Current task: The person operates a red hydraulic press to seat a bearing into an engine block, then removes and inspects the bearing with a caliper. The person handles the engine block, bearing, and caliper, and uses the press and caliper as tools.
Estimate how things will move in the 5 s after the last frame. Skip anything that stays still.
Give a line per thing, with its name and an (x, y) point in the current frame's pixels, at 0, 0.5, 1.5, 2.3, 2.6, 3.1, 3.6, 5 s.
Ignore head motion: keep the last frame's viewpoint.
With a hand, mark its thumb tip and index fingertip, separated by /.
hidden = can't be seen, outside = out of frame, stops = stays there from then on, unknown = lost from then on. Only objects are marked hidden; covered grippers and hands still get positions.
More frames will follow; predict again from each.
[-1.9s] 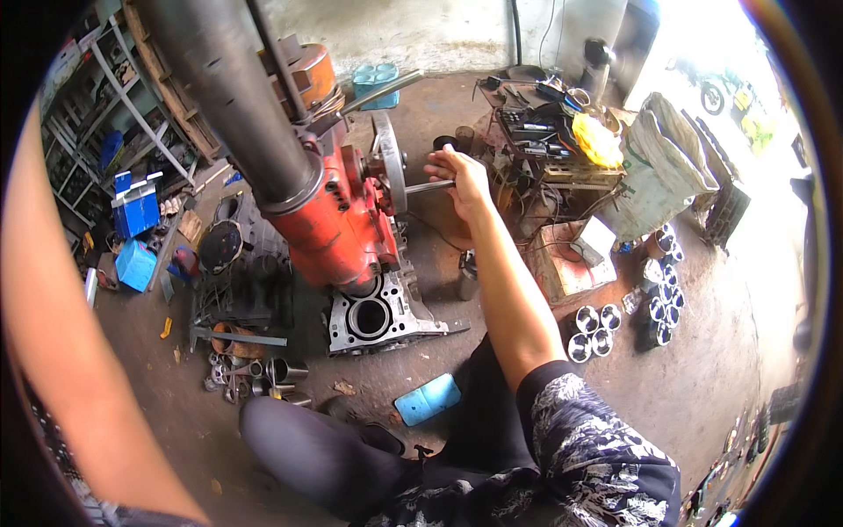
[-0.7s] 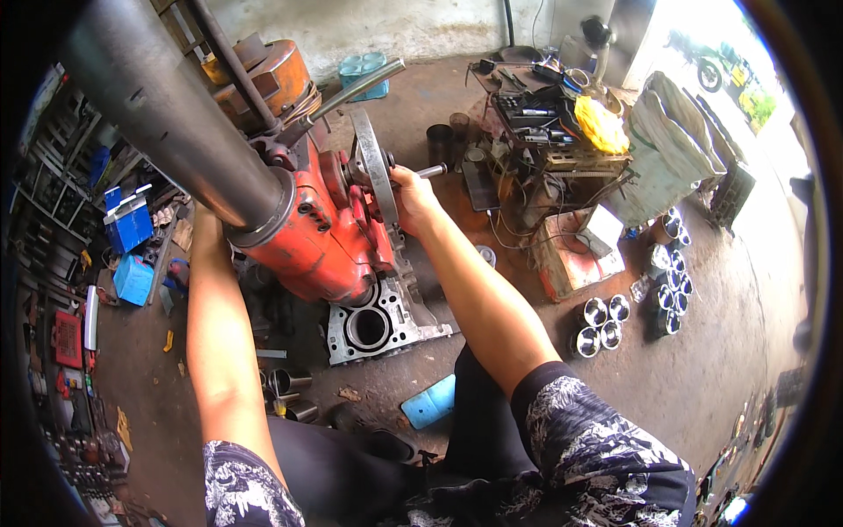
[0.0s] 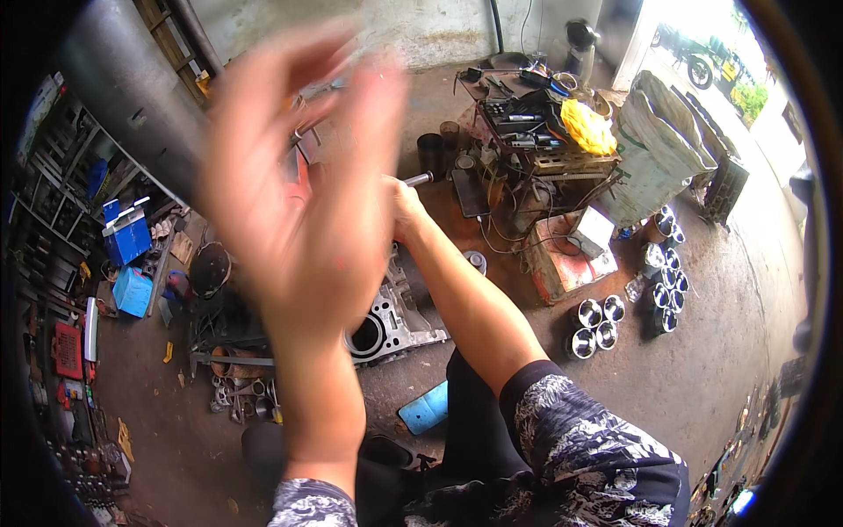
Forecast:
grey metal handwheel: (366, 184) (370, 190) (367, 186) (364, 172) (359, 167) (359, 171) (363, 172) (371, 170)
light blue plastic sheet: (424, 408) (424, 408) (439, 401) (420, 380) (363, 322) (368, 314) (366, 312) (362, 317)
left hand: (335, 98)/(326, 55) (466, 69)/(396, 93) (444, 419)/(428, 389) (406, 390)/(402, 386) (350, 330)/(344, 324) (354, 324)/(350, 320) (355, 322)/(350, 317) (359, 330)/(355, 324)
right hand: (376, 175)/(360, 176) (376, 175)/(359, 177) (368, 140)/(366, 154) (371, 139)/(369, 170) (372, 138)/(362, 170) (372, 141)/(359, 168) (374, 141)/(361, 167) (384, 139)/(362, 162)

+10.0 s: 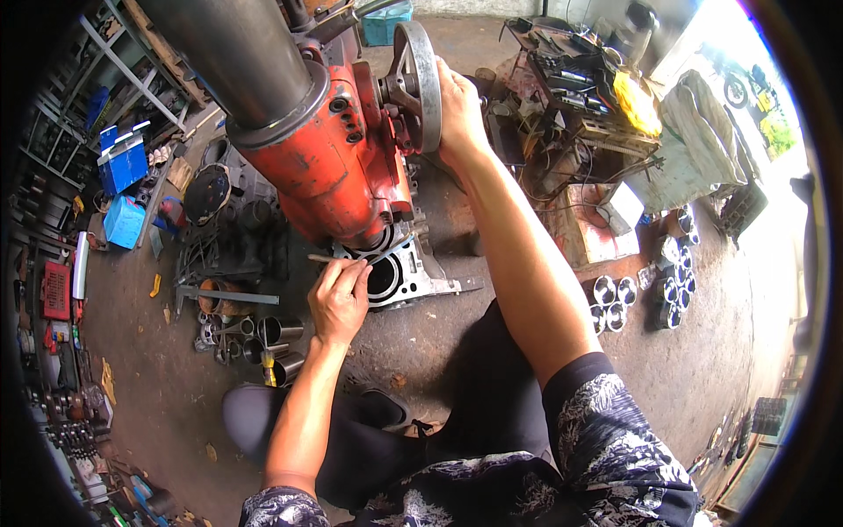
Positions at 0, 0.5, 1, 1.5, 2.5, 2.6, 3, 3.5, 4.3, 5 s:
light blue plastic sheet: (378, 256) (379, 255) (380, 254) (379, 253) (378, 253) (380, 251) (381, 248) (391, 235) stops
left hand: (366, 269)/(362, 263) (365, 268)/(363, 263) (365, 267)/(362, 263) (365, 267)/(362, 263) (366, 264)/(362, 260) (366, 262)/(362, 258) (367, 258)/(363, 253) (375, 250)/(366, 250) stops
right hand: (439, 57)/(409, 80) (437, 56)/(409, 79) (432, 60)/(410, 87) (432, 59)/(416, 93) (438, 56)/(409, 84) (440, 56)/(409, 82) (441, 56)/(410, 79) (428, 62)/(406, 91) (421, 65)/(400, 88) (589, 75)/(585, 88)

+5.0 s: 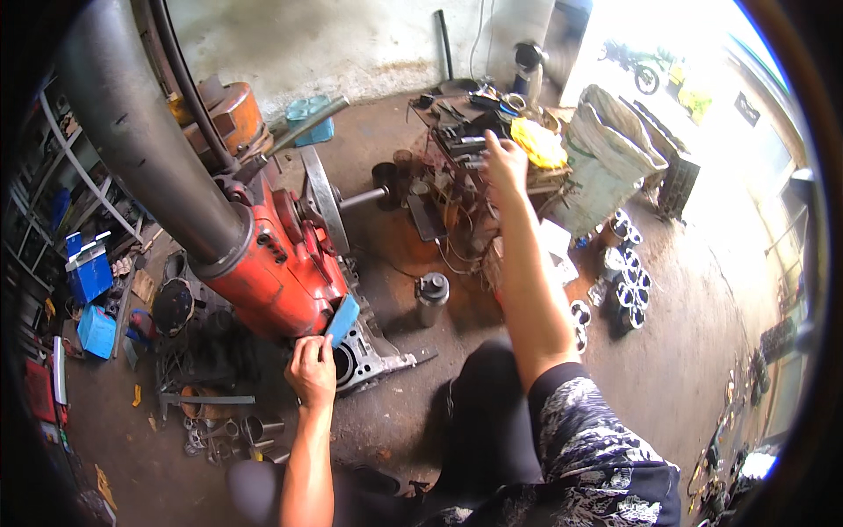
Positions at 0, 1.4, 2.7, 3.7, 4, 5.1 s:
light blue plastic sheet: (339, 324) (339, 327) (337, 319) (328, 330) (324, 337) (324, 337)
left hand: (328, 339)/(322, 346) (333, 342)/(326, 348) (331, 338)/(324, 335) (344, 355)/(329, 343) (403, 392)/(388, 378) unknown
right hand: (482, 136)/(482, 149) (530, 131)/(524, 135) (351, 335)/(366, 321) (349, 336)/(358, 315) (396, 335)/(409, 302) (484, 382)/(516, 333)

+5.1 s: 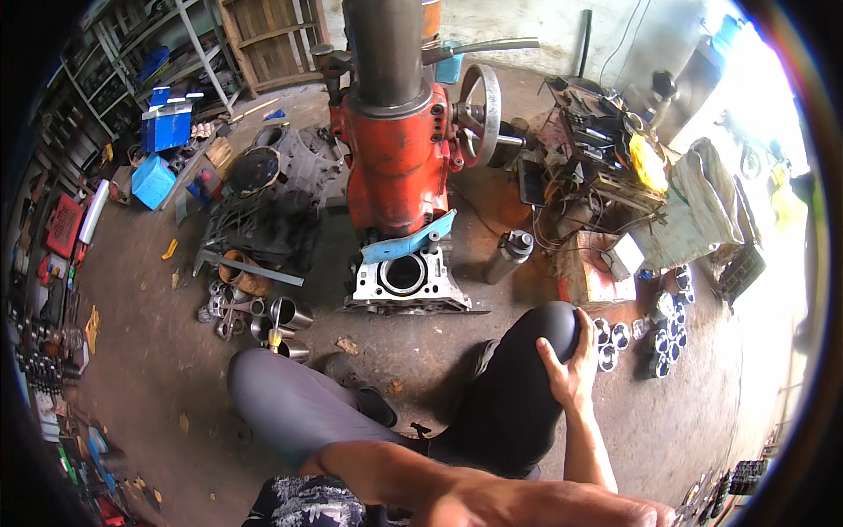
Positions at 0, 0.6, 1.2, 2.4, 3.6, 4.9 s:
left hand: outside outside outside/(527, 519) (257, 376)/(249, 346) (258, 340)/(249, 336) (486, 354)/(490, 339)
right hand: (539, 343)/(581, 312) (538, 343)/(581, 312) (540, 345)/(579, 315) (556, 337)/(563, 332) (588, 149)/(589, 150) (513, 351)/(521, 326)

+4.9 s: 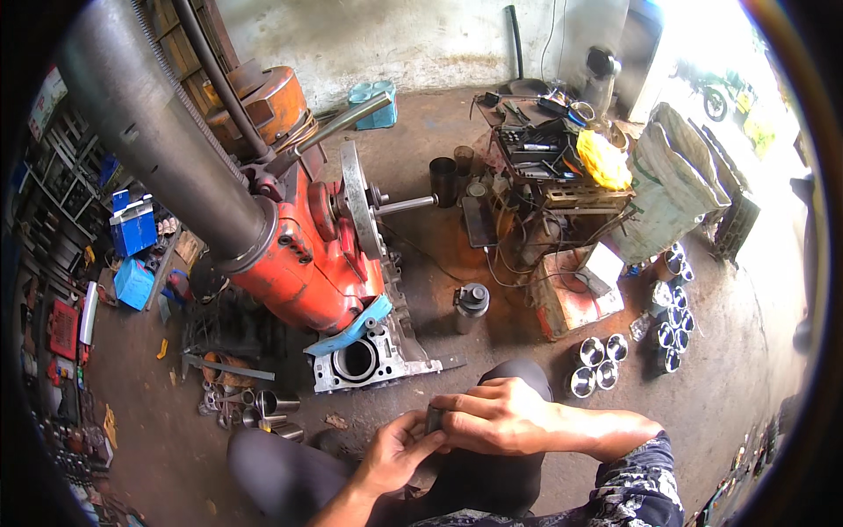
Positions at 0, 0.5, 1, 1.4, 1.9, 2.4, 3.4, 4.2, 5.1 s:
slim steel cylinder: (432, 420) (399, 473) (404, 470) (383, 460) (427, 426) (334, 435) (321, 429) (316, 403) (331, 421)
shiny cylindrical tool holder: hidden hidden hidden hidden (479, 391) (355, 425) (344, 422) (334, 394) (339, 398)
left hand: (436, 437)/(443, 418) (404, 476)/(408, 475) (421, 472)/(416, 475) (399, 455)/(399, 460) (451, 422)/(447, 391) (346, 423)/(355, 413) (331, 416)/(344, 408) (332, 395)/(340, 378) (348, 408)/(334, 385)
right hand: (451, 442)/(452, 420) (536, 179)/(530, 163) (545, 179)/(538, 172) (545, 174)/(548, 165) (496, 388)/(489, 365) (547, 179)/(548, 178) (612, 128)/(602, 135) (365, 395)/(362, 404) (365, 407)/(366, 416)

